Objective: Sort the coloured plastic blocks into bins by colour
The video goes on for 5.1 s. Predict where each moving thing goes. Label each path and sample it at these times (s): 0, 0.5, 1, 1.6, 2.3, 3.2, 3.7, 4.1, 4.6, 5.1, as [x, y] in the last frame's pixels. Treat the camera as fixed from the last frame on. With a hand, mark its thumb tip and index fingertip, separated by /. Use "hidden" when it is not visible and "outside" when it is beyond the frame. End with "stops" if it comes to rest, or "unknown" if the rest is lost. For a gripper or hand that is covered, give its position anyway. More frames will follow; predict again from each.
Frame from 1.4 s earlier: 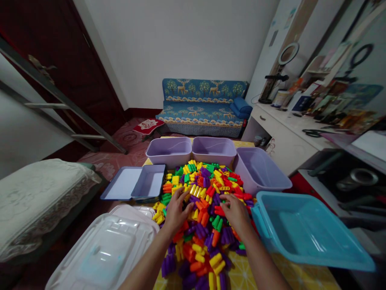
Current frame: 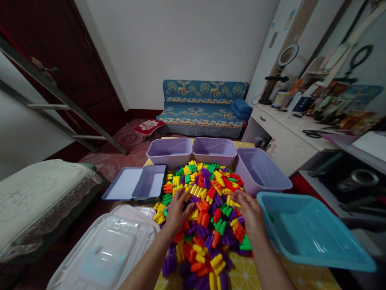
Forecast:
yellow plastic block: hidden [200, 193] [201, 195] [205, 199] [257, 176] hidden hidden hidden hidden hidden
orange plastic block: hidden hidden hidden hidden hidden [219, 192] [211, 186] [219, 146] [219, 154] [219, 154]
left hand: [192, 203]/[191, 192] [191, 204]/[194, 189] [195, 197]/[194, 189] [199, 200]/[203, 195] [202, 206]/[205, 202] [198, 196]/[201, 184] [198, 196]/[202, 186] [198, 197]/[202, 186] [203, 190]/[207, 184] [207, 192]/[215, 187]
right hand: [239, 197]/[237, 194] [218, 204]/[211, 199] [218, 204]/[212, 199] [208, 203]/[206, 195] [252, 178]/[254, 179] [220, 193]/[221, 195] [213, 186]/[214, 183] [218, 159]/[220, 158] [219, 189]/[214, 183] [219, 190]/[215, 183]

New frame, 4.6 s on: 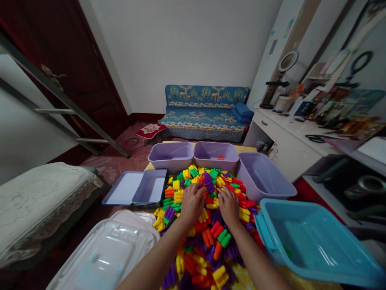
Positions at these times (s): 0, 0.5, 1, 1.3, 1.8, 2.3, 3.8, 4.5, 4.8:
purple plastic block: hidden hidden [179, 162] [176, 155] [177, 158] hidden hidden hidden hidden
left hand: [204, 196]/[209, 190] [209, 198]/[216, 193] [181, 163]/[180, 159] [175, 157]/[173, 153] [174, 156]/[171, 154] [186, 178]/[186, 172] [187, 199]/[192, 197] [196, 210]/[202, 198] [198, 202]/[201, 194]
right hand: [220, 195]/[216, 189] [221, 197]/[216, 189] [221, 196]/[217, 190] [221, 196]/[217, 189] [221, 196]/[217, 190] [221, 196]/[217, 190] [221, 197]/[217, 190] [214, 203]/[208, 195] [210, 201]/[205, 197]

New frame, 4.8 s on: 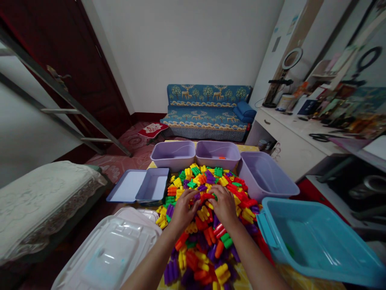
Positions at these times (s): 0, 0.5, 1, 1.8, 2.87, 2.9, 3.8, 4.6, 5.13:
red plastic block: [206, 197] [165, 184] [161, 177] stops
red plastic block: hidden hidden hidden hidden [213, 206] [213, 206] [158, 184] [163, 181] [163, 181]
left hand: [200, 200]/[202, 192] [166, 185]/[164, 182] [170, 186]/[170, 180] [197, 199]/[197, 197] [195, 199]/[196, 197] [195, 199]/[196, 197] [160, 185]/[158, 182] [206, 208]/[204, 195] [205, 209]/[204, 198]
right hand: [212, 198]/[206, 194] [214, 197]/[213, 193] [216, 197]/[213, 193] [215, 191]/[214, 184] [218, 205]/[218, 207] [218, 205]/[217, 207] [220, 205]/[219, 201] [212, 208]/[205, 191] [237, 232]/[233, 222]

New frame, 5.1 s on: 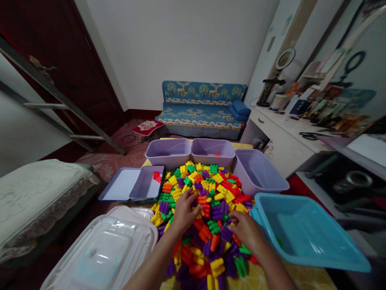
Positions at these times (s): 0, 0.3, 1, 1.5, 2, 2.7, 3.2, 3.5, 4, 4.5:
green plastic block: hidden hidden [214, 218] [275, 206] [310, 248] stops
right hand: [231, 227]/[227, 218] [215, 229]/[215, 210] [214, 223]/[215, 200] [281, 208]/[265, 199] [221, 200]/[222, 192] [231, 189]/[227, 183] [232, 191]/[236, 187] [231, 189]/[234, 185] [249, 188]/[245, 182] [257, 189]/[249, 188]

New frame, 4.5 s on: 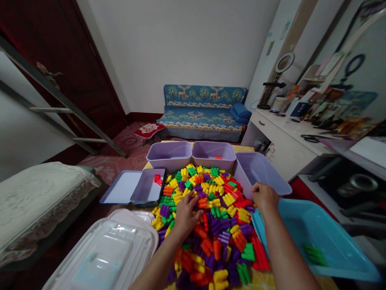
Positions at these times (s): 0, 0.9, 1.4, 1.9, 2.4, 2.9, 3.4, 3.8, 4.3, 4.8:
yellow plastic block: hidden [219, 190] [260, 175] [262, 189] stops
orange plastic block: hidden hidden hidden [203, 202] [200, 198] [197, 196] [193, 196] [193, 195] [193, 198] [194, 198]
left hand: [200, 211]/[200, 197] [201, 211]/[201, 196] [200, 211]/[201, 196] [200, 211]/[201, 197] [197, 201]/[200, 200] [194, 198]/[197, 195] [191, 195]/[193, 194] [191, 195]/[192, 194] [193, 201]/[194, 193] [192, 202]/[194, 194]
right hand: [259, 193]/[251, 192] [221, 194]/[220, 187] [253, 175]/[256, 177] [215, 198]/[215, 192] [209, 205]/[207, 196] [205, 203]/[211, 190] [214, 189]/[211, 185] [210, 192]/[209, 184] [218, 191]/[213, 188] [226, 191]/[225, 184]

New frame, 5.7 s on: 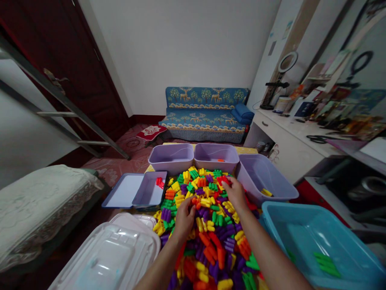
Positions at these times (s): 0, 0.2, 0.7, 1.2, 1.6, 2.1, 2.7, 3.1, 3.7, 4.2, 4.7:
red plastic block: [224, 181] [214, 172] [216, 174] [217, 173] [220, 179] hidden hidden hidden hidden hidden hidden
orange plastic block: [196, 202] [197, 202] [197, 203] [196, 203] [197, 203] [198, 204] [201, 204] [217, 163] hidden hidden hidden
left hand: [195, 206]/[196, 198] [195, 206]/[196, 198] [195, 206]/[196, 197] [194, 206]/[197, 198] [195, 206]/[196, 198] [173, 196]/[179, 190] [199, 208]/[200, 196] [194, 214]/[199, 208] [182, 198]/[185, 192] [186, 195]/[187, 185] [176, 205]/[186, 199]
right hand: [222, 180]/[222, 180] [215, 173]/[213, 171] [217, 176]/[215, 173] [217, 175]/[216, 172] [219, 178]/[217, 175] [222, 203]/[219, 201] [201, 208]/[201, 198] [218, 166]/[217, 165] [217, 202]/[213, 202] stops

